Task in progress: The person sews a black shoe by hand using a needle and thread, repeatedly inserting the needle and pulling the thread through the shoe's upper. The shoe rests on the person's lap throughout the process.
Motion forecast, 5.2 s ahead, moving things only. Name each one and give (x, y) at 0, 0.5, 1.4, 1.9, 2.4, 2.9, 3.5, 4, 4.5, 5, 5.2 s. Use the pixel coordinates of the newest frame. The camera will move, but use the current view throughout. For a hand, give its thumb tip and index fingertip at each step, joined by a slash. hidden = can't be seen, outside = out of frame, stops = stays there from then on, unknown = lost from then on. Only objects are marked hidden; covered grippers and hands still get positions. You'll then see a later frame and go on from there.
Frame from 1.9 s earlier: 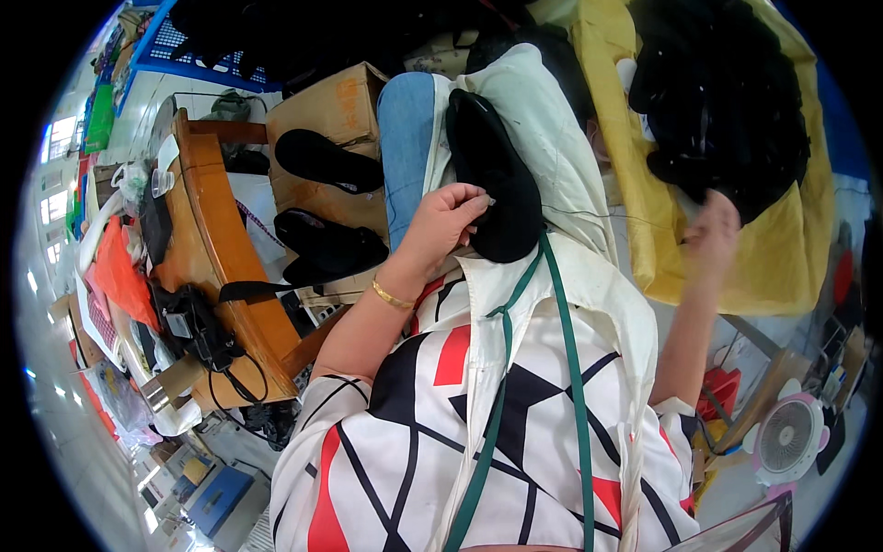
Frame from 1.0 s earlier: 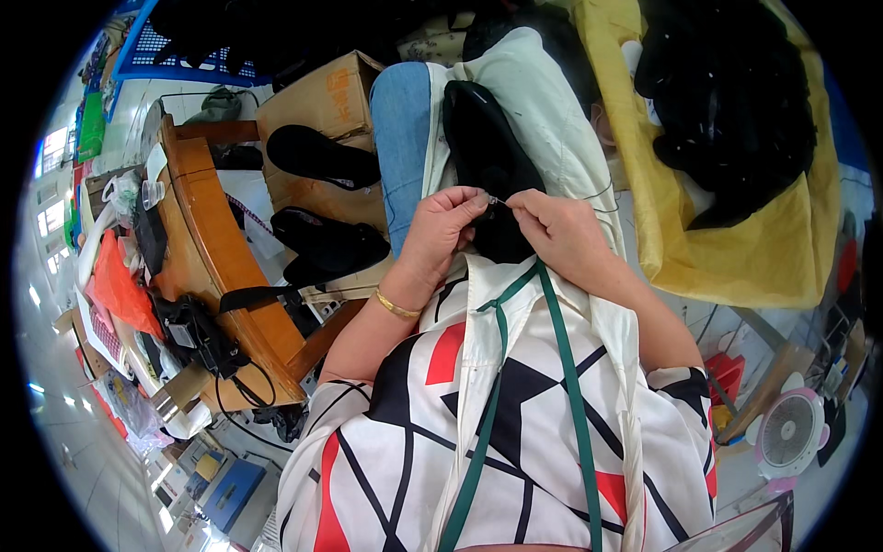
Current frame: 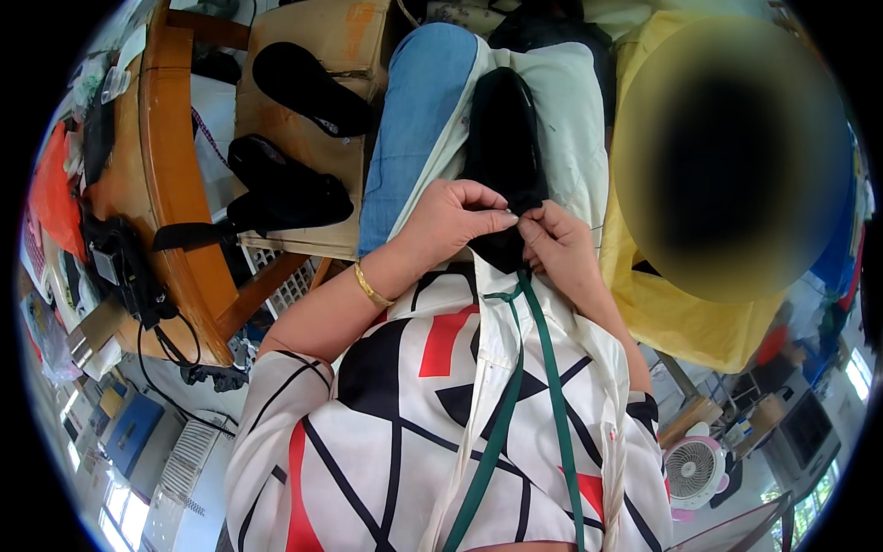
black cloth shoe: (504, 168) (505, 167) (487, 152) (485, 155) (484, 162) (484, 162) (479, 160) (477, 156) (476, 156) (473, 153) (471, 150)
needle with black thread: (519, 217) (522, 217) (493, 187) (487, 190) (606, 226) (779, 307) (527, 202) (478, 210) (470, 209) (452, 196) (460, 193)
left hand: (509, 221)/(507, 211) (508, 219)/(508, 210) (487, 194)/(486, 187) (477, 201)/(482, 189) (469, 226)/(475, 209) (456, 227)/(471, 215) (447, 231)/(462, 222) (450, 233)/(464, 223) (450, 234)/(464, 221) (447, 241)/(466, 225) (451, 232)/(467, 221)
right hand: (522, 222)/(520, 225) (525, 228)/(520, 220) (501, 191)/(499, 182) (499, 195)/(500, 191) (656, 193)/(641, 196) (789, 314)/(783, 322) (546, 204)/(541, 199) (499, 221)/(492, 213) (490, 214)/(487, 209) (476, 196)/(478, 190) (469, 177)/(470, 181)

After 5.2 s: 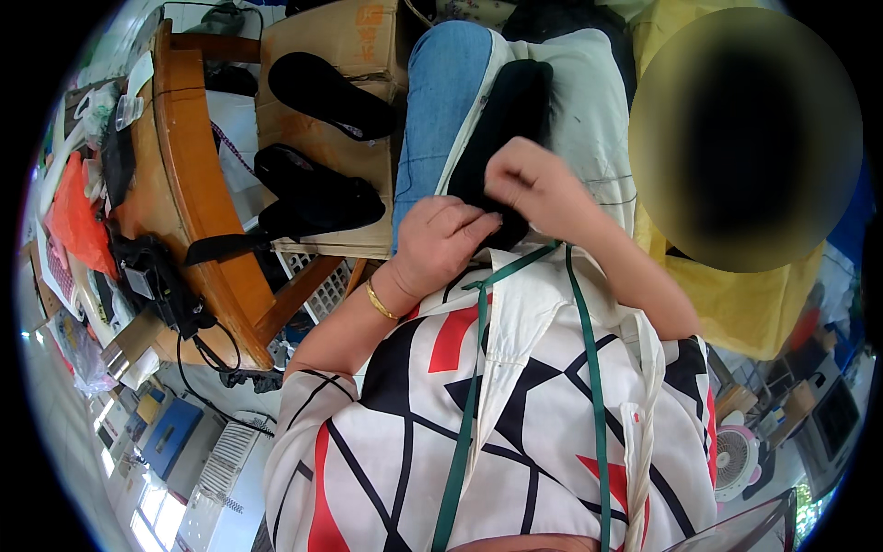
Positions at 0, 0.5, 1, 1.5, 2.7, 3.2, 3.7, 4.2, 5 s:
black cloth shoe: (494, 146) (505, 156) (503, 153) (503, 152) (501, 149) (484, 163) (506, 151) (504, 148) (490, 153)
needle with black thread: (487, 190) (844, 184) (505, 211) (503, 216) (484, 203) (480, 148) (830, 159) (506, 178) (501, 121)
left hand: (482, 229)/(496, 217) (489, 222)/(494, 211) (487, 223)/(486, 212) (484, 221)/(485, 213) (473, 233)/(487, 216) (483, 229)/(489, 211) (488, 223)/(494, 211) (482, 223)/(486, 207) (482, 218)/(481, 206)
right hand: (495, 173)/(497, 178) (852, 187)/(849, 168) (530, 218)/(522, 211) (528, 227)/(520, 218) (502, 200)/(503, 196) (491, 132)/(494, 148) unknown

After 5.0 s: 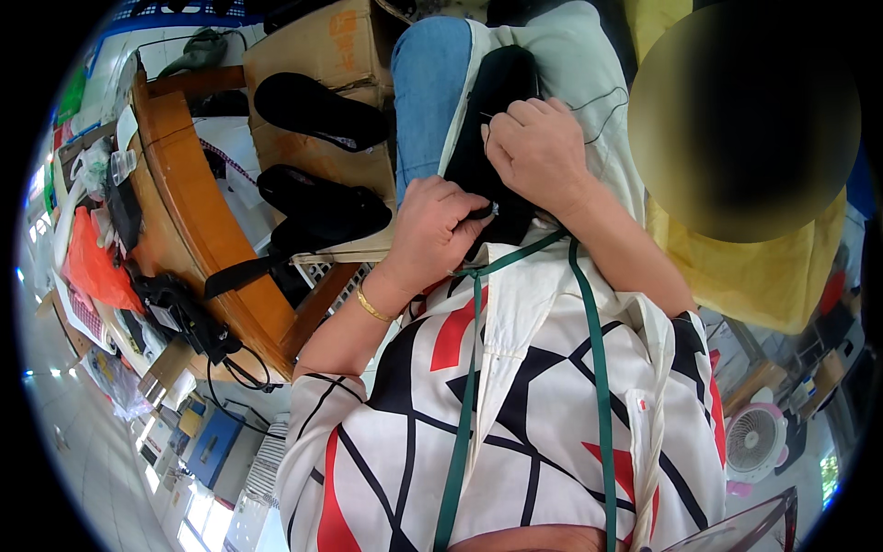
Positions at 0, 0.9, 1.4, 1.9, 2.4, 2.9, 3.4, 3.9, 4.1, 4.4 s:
black cloth shoe: (483, 152) (393, 132) (446, 134) (449, 133) (450, 136) (458, 135) (466, 137) (462, 137) stops
needle with black thread: (490, 117) (720, 101) (635, 111) (458, 61) (481, 103) (504, 36) (478, 171) (640, 159) (662, 169) (534, 116)
left hand: (484, 220)/(481, 208) (335, 97)/(330, 88) (403, 87)/(380, 97) (436, 115)/(417, 102) (434, 106)/(419, 91) (449, 114)/(427, 84) (445, 114)/(427, 107) (454, 110)/(418, 102) (468, 91)/(418, 93) (440, 77)/(412, 85)
right hand: (490, 131)/(503, 138) (727, 108)/(727, 105) (640, 123)/(645, 114) (464, 108)/(455, 89) (466, 137)/(493, 131) (501, 38)/(512, 63) (491, 181)/(499, 207) (647, 166)/(644, 156) (663, 192)/(663, 181) (536, 114)/(532, 112)

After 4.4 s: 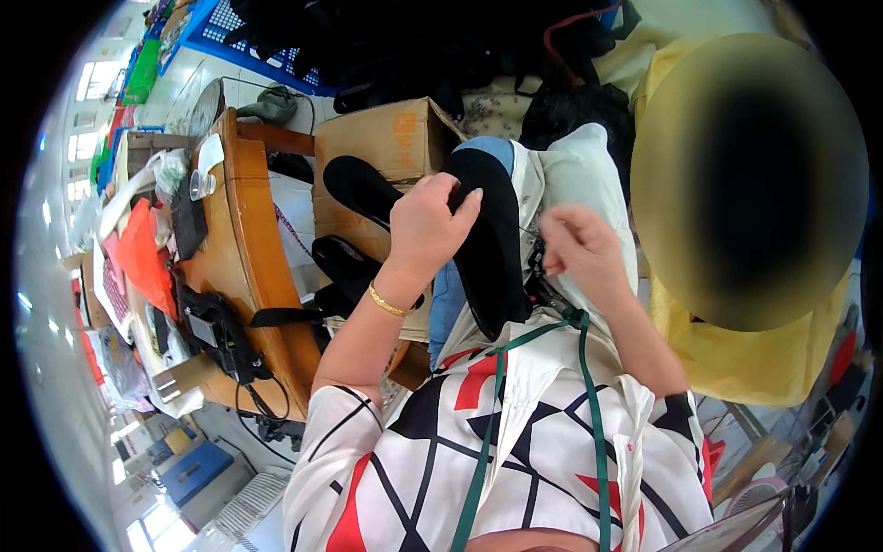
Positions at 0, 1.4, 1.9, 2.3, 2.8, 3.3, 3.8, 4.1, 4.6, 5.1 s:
needle with black thread: (544, 228) (470, 215) (472, 214) (472, 212) (471, 200) (488, 174) (748, 192) (521, 201) (485, 137) (477, 173)
left hand: (478, 192)/(456, 195) (460, 199)/(458, 210) (461, 200)/(460, 208) (459, 199)/(460, 209) (463, 202)/(463, 212) (470, 197)/(461, 213) (476, 200)/(458, 210) (466, 212)/(465, 192) (472, 225)/(466, 193) (469, 215)/(469, 186)
right hand: (545, 226)/(543, 224) (484, 233)/(489, 228) (490, 233)/(492, 223) (484, 226)/(485, 218) (484, 202)/(489, 200) (493, 163)/(487, 175) (761, 180)/(761, 177) (532, 203)/(534, 197) (492, 133)/(481, 154) (501, 169)/(494, 193)

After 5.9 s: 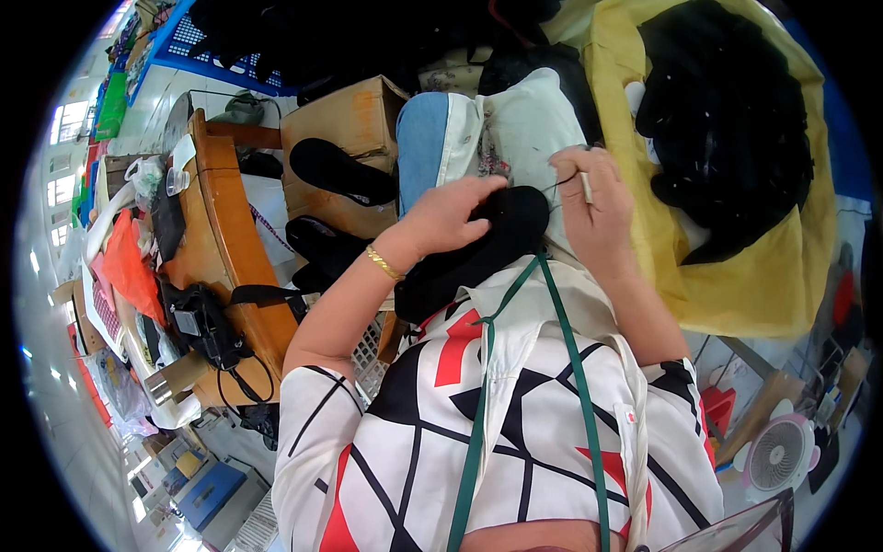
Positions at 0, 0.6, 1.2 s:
needle with black thread: (566, 177) (663, 232) (496, 213)
left hand: (483, 219)/(497, 191) (493, 218)/(493, 222) (490, 227)/(485, 230)
right hand: (554, 166)/(557, 166) (659, 233)/(662, 223) (512, 214)/(513, 210)

